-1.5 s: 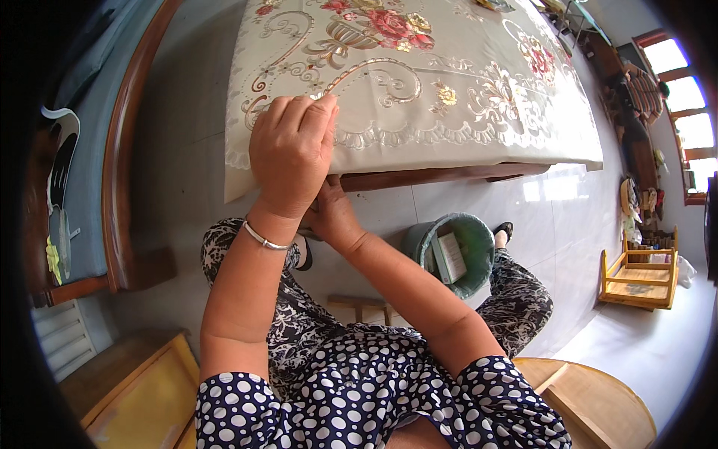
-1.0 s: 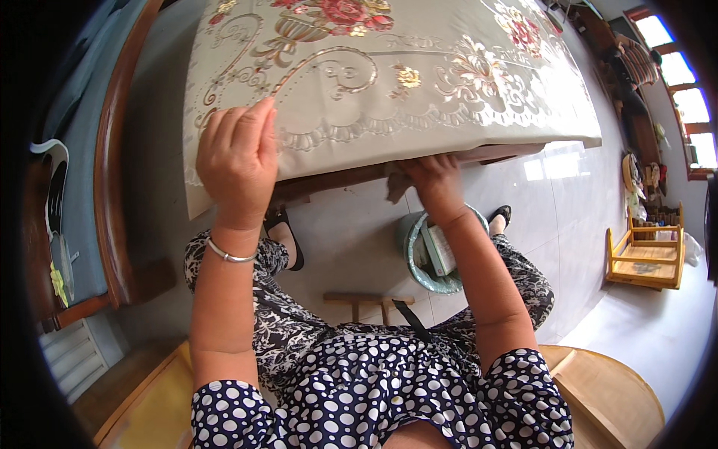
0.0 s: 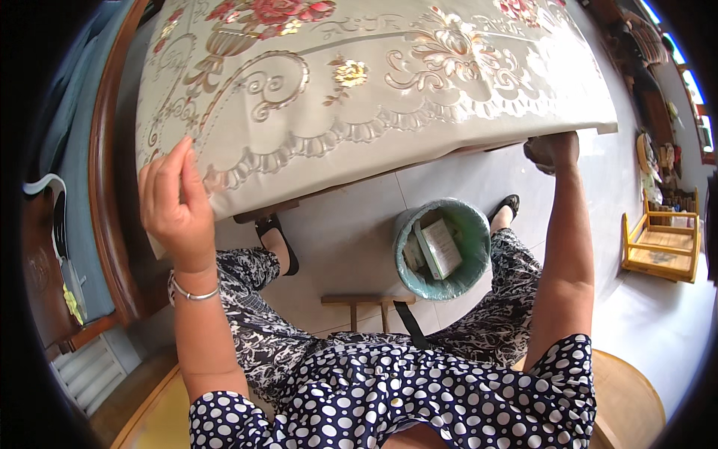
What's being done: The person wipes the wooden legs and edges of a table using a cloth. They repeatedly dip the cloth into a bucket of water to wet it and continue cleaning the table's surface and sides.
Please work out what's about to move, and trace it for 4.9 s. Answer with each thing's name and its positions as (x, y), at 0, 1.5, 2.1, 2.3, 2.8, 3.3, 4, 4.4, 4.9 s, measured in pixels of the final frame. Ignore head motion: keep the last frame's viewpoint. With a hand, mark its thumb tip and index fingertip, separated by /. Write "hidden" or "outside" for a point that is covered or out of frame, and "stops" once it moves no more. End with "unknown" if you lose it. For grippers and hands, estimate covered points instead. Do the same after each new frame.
beige cleaning cloth: (540, 153) (291, 213) (480, 155) (497, 153) (541, 153) (477, 164) (259, 219) (305, 185) (467, 157)
left hand: (185, 155)/(187, 136) (206, 143)/(203, 134) (194, 145)/(193, 133) (193, 146)/(193, 134) (183, 156)/(185, 138) (198, 145)/(196, 134) (215, 183)/(208, 167) outside unknown
right hand: (538, 129)/(547, 121) (299, 209)/(285, 194) (478, 148)/(481, 132) (502, 143)/(501, 130) (549, 126)/(553, 123) (479, 145)/(489, 120) (265, 220)/(252, 202) (305, 199)/(292, 183) (476, 171)/(470, 146)

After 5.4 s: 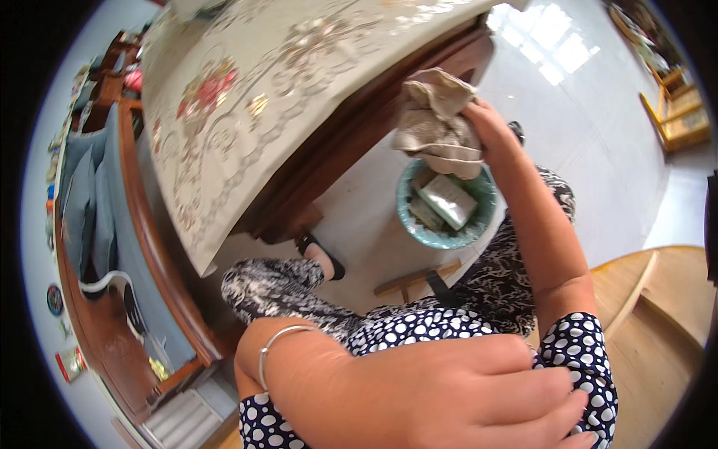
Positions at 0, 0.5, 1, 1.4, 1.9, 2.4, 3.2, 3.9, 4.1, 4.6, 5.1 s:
beige cleaning cloth: (438, 121) (449, 109) (413, 154) (363, 131) (300, 240) (277, 230) (337, 139) (460, 43) (475, 35) (441, 55) (326, 163)
left hand: (526, 440)/(559, 429) (371, 171)/(374, 161) (404, 157)/(414, 148) (377, 138)/(351, 108) (289, 237)/(272, 232) (258, 220)/(250, 227) (343, 156)/(343, 138) (452, 57)/(465, 46) (470, 44)/(478, 37) (434, 66)/(440, 62) (326, 180)/(327, 159)
right hand: (446, 98)/(432, 97) (461, 95)/(442, 90) (420, 127)/(403, 127) (395, 174)/(405, 161) (397, 201)/(399, 180) (394, 197)/(394, 176) (398, 222)/(401, 198) (426, 198)/(421, 180) (420, 207)/(410, 182) (424, 197)/(419, 186) (427, 184)/(417, 173)

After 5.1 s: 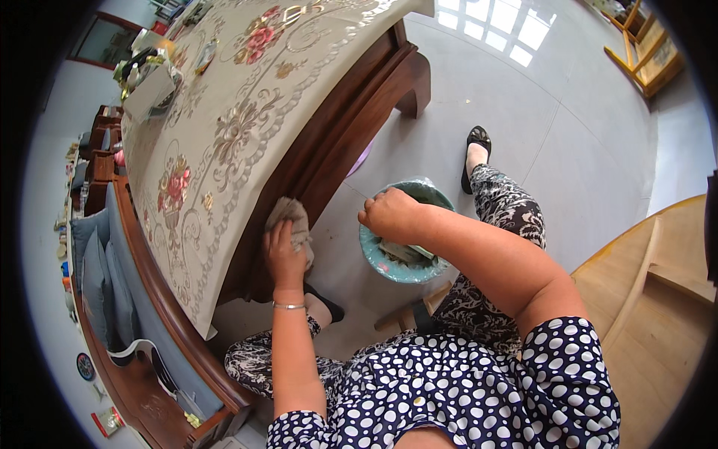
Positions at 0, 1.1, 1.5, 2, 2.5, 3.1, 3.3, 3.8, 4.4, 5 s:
beige cleaning cloth: (291, 224) (299, 210) (333, 147) (391, 69) (373, 91) (285, 233) (265, 277) (271, 269) (322, 166) (384, 81)
left hand: (295, 240)/(289, 222) (306, 225)/(299, 205) (334, 165)/(335, 145) (390, 81)/(397, 70) (372, 108)/(375, 90) (289, 252)/(284, 231) (270, 290)/(259, 275) (278, 277)/(267, 263) (326, 184)/(325, 164) (381, 95)/(388, 82)
right hand: (382, 226)/(372, 217) (384, 260)/(373, 252) (389, 262)/(377, 251) (398, 265)/(394, 247) (398, 245)/(394, 234) (404, 228)/(387, 216) (400, 226)/(386, 217) (394, 242)/(387, 234) (392, 255)/(380, 244) (400, 261)/(379, 244)

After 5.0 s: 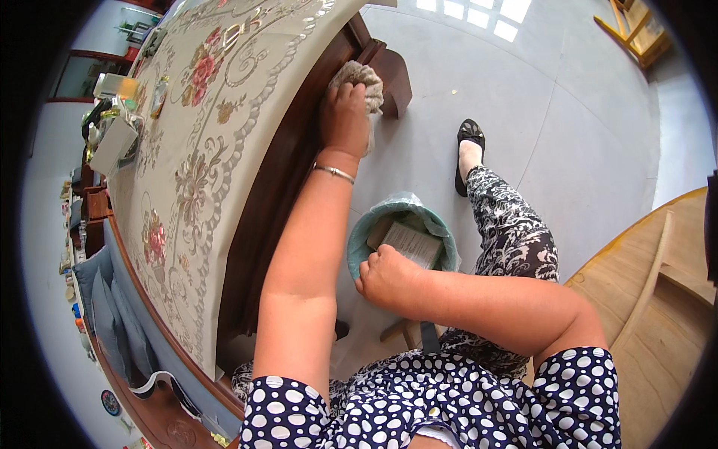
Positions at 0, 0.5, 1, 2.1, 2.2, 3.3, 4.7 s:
beige cleaning cloth: (359, 88) (365, 65) (322, 137) (260, 310) (260, 307) (333, 118) (266, 283)
left hand: (357, 104)/(364, 88) (365, 85)/(364, 71) (321, 156)/(320, 141) (265, 315)/(252, 305) (266, 312)/(252, 302) (330, 130)/(333, 110) (271, 295)/(259, 281)
right hand: (397, 294)/(373, 277) (391, 293)/(376, 278) (392, 262)/(380, 251) (394, 261)/(379, 252) (393, 263)/(378, 253) (389, 289)/(376, 277) (393, 252)/(382, 242)

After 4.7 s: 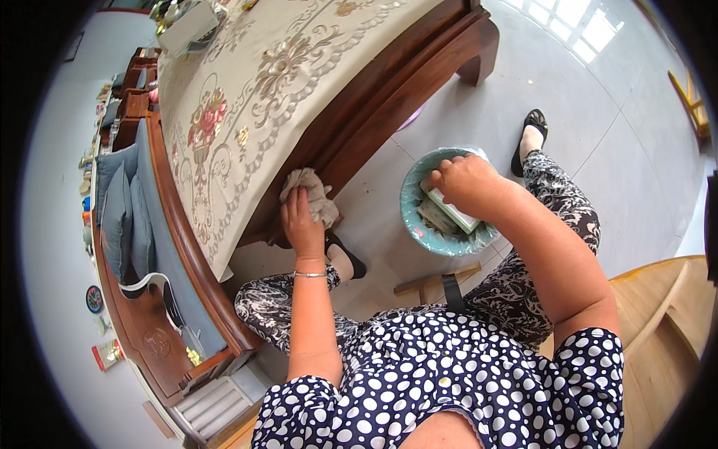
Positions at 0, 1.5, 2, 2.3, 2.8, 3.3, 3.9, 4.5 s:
beige cleaning cloth: (309, 194) (389, 95) (459, 34) (450, 39) (338, 156) (282, 238) (289, 236) (344, 160)
left hand: (309, 208)/(302, 190) (389, 108)/(390, 87) (456, 45)/(459, 27) (445, 55)/(448, 37) (343, 174)/(335, 150) (289, 248)/(272, 236) (296, 242)/(280, 230) (348, 176)/(341, 153)
right hand: (451, 193)/(442, 181) (440, 222)/(433, 207) (445, 223)/(437, 208) (447, 207)/(442, 196) (454, 191)/(448, 182) (451, 191)/(445, 186) (452, 206)/(444, 194) (450, 218)/(438, 200)

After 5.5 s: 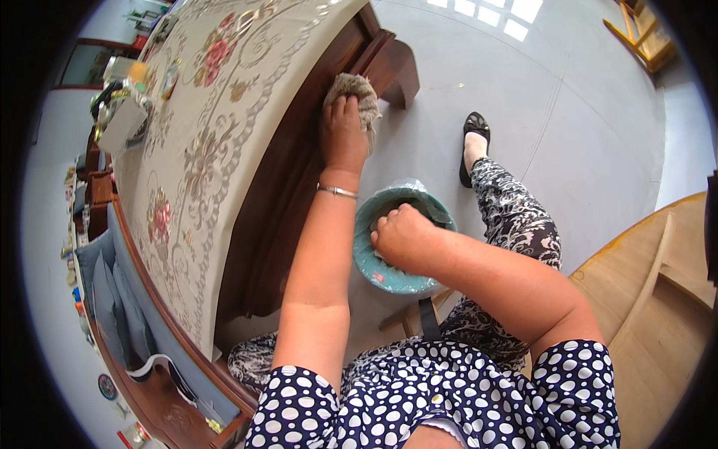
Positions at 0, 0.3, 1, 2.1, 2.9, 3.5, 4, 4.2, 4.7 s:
beige cleaning cloth: (353, 101) (300, 198) (267, 303) (369, 79) (314, 176) (319, 277) (323, 275) (325, 273) (357, 278)
teal bucket with plastic liner: (404, 238) (404, 238) (404, 238) (404, 238) (404, 238) (399, 225) (389, 169) (395, 160) (383, 167)
left hand: (355, 118)/(355, 101) (309, 218)/(300, 198) (270, 308)/(256, 297) (366, 88)/(369, 70) (311, 191)/(310, 168) (316, 290)/(313, 268) (320, 289)/(315, 267) (321, 287)/(316, 265) (346, 293)/(355, 281)
right hand: (394, 248)/(389, 237) (402, 245)/(391, 232) (398, 255)/(390, 245) (397, 268)/(383, 252) (391, 228)/(388, 218) (428, 195)/(430, 188) (434, 164)/(439, 163) (436, 159)/(444, 158) (366, 199)/(364, 164)

